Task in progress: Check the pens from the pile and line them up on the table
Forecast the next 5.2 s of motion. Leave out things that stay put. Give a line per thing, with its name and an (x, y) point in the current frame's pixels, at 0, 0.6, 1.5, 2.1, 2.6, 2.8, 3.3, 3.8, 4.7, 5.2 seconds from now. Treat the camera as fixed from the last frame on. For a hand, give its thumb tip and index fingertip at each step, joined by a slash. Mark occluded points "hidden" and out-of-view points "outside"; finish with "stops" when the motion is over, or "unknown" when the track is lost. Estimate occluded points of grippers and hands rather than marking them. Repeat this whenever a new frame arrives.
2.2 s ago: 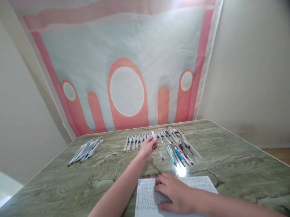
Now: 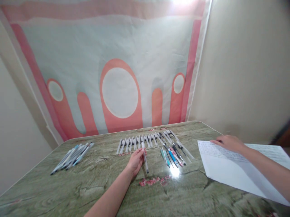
white pen: (145, 159) (145, 159) (145, 159) (155, 157) (151, 158) (151, 158) (151, 162) stops
left hand: (144, 151)/(145, 150) (144, 151)/(145, 149) (145, 150)/(145, 150) (156, 147)/(157, 148) (154, 147)/(157, 151) (154, 147)/(157, 150) (153, 151)/(152, 148) (153, 151)/(152, 149) (155, 151)/(156, 150) (156, 151)/(157, 151)

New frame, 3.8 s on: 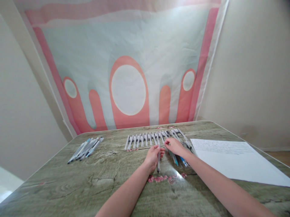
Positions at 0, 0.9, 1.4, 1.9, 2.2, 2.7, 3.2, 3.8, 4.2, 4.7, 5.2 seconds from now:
white pen: (159, 159) (160, 158) (160, 158) (159, 158) (159, 158) (153, 146) (157, 145) (157, 143) (156, 144) (153, 142) (155, 144)
sheet of paper with handwriting: (232, 157) (232, 157) (232, 157) (232, 157) (232, 157) (232, 157) (232, 157) (232, 157) (232, 157) (193, 122) (210, 130)
left hand: (161, 148)/(160, 146) (163, 148)/(164, 147) (164, 149)/(165, 148) (160, 147)/(160, 146) (160, 147)/(160, 146) (146, 140)/(146, 140) (152, 142)/(151, 140) (151, 141)/(150, 142) (151, 141)/(150, 144) stops
right hand: (166, 145)/(165, 145) (163, 143)/(163, 146) (164, 141)/(164, 144) (168, 148)/(167, 150) (169, 149)/(167, 150) (161, 149)/(162, 155) (162, 147)/(164, 151) (161, 146)/(164, 149) (162, 144)/(163, 146) (190, 133)/(190, 130) (207, 146)/(205, 146)

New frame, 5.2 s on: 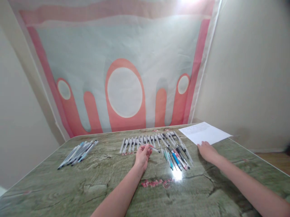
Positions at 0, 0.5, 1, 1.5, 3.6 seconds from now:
white pen: (150, 148) (151, 148) (151, 148) (151, 148) (219, 192)
sheet of paper with handwriting: (204, 133) (211, 145) (215, 148) (211, 147) (244, 177)
left hand: (148, 146)/(146, 148) (149, 146)/(147, 148) (149, 145)/(148, 148) (149, 145)/(148, 148) (217, 180)/(217, 182)
right hand: (202, 148)/(200, 149) (206, 164)/(203, 166) (207, 170)/(202, 172) (206, 157)/(204, 153) (214, 128)/(216, 135)

